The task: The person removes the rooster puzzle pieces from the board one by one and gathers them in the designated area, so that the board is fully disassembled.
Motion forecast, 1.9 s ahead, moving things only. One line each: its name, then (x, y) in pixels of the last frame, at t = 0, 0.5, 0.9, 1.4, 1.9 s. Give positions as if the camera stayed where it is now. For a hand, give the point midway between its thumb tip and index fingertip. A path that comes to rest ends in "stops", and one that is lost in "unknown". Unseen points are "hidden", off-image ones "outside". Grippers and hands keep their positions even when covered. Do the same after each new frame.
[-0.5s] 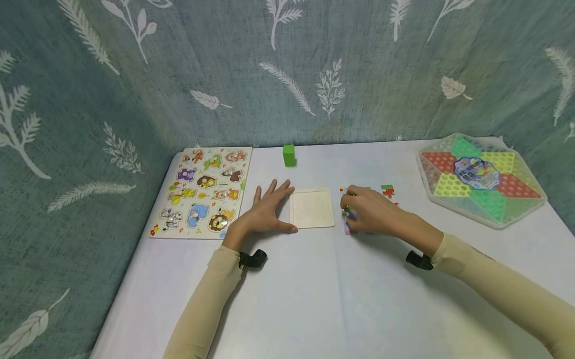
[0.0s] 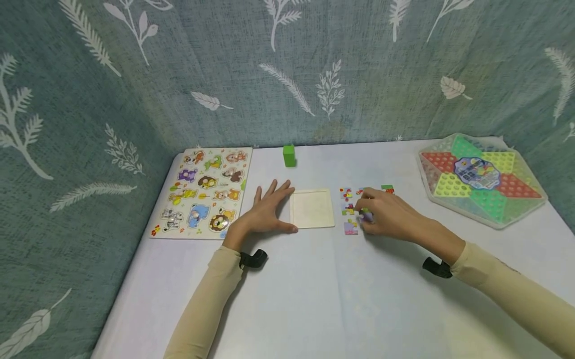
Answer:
purple and green jigsaw piece: (365, 214) (382, 217) (395, 219) (400, 225) (399, 228)
right hand: (352, 218) (370, 218) (380, 222) (386, 228) (386, 231)

